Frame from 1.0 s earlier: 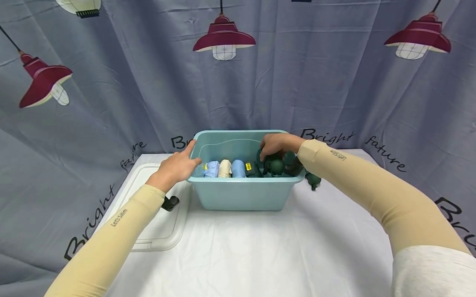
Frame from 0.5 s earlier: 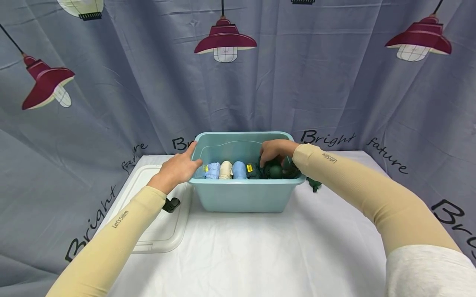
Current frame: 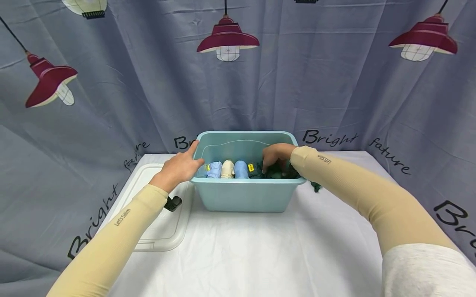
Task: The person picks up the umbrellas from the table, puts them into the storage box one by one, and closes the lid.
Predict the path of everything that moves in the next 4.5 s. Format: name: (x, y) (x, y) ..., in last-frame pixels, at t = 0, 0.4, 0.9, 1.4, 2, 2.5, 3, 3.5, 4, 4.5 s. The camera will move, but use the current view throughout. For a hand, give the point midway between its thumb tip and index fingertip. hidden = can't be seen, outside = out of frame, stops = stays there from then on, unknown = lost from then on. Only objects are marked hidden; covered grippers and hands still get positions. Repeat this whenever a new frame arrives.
dark green folded umbrella: (315, 184) (315, 184) (315, 184) (315, 184) (315, 184) (315, 184) (315, 184) (315, 184) (315, 184) (322, 170)
right hand: (270, 172) (270, 173) (266, 158) (275, 144) (294, 131) (306, 130) (315, 136) (317, 142) (316, 147) (315, 152)

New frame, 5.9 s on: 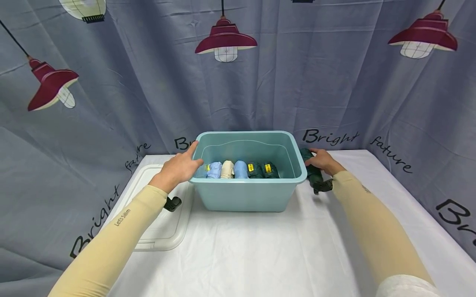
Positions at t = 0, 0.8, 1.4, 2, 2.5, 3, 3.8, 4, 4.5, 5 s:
dark green folded umbrella: (312, 169) (315, 159) (308, 146) (299, 139) (280, 145) (266, 156) (254, 165) (253, 166) stops
right hand: (315, 156) (319, 146) (312, 133) (299, 124) (277, 132) (263, 144) (255, 161) (253, 164) (254, 164) (255, 157)

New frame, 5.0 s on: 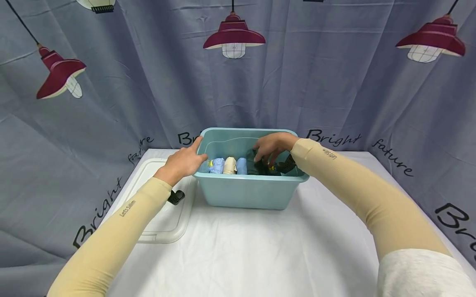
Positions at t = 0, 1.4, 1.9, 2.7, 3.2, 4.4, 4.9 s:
left hand: (210, 144) (210, 145) (211, 145) (211, 146) (203, 143) (170, 185) (168, 188)
right hand: (259, 155) (280, 147) (294, 145) (302, 146) stops

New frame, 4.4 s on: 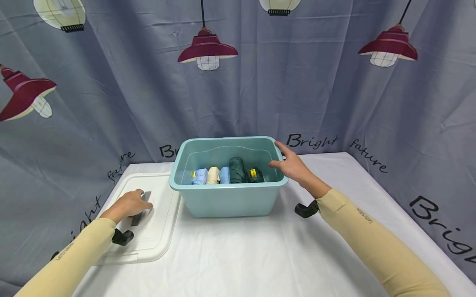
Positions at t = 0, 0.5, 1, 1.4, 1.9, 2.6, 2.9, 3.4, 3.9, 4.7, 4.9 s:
white box lid with gray handle: (139, 212) (139, 211) (139, 210) (138, 208) (133, 191) (135, 156) (143, 149) (169, 149) (193, 151) (212, 156) (213, 158)
left hand: (150, 198) (149, 201) (148, 201) (147, 199) (139, 180) (141, 142) (151, 135) (179, 135) (205, 141) (222, 148) (224, 150)

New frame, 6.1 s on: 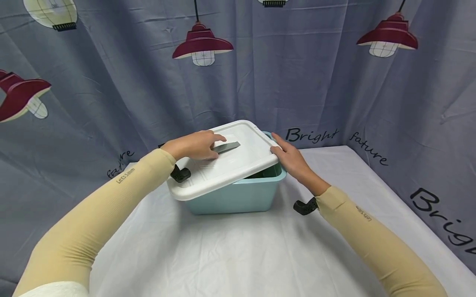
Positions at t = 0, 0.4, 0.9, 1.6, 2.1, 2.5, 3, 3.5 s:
left hand: (228, 149) (198, 154) (189, 161) (189, 151) (183, 158) (186, 155) stops
right hand: (279, 139) (278, 140) (278, 141) (282, 145) (282, 149) (285, 156) stops

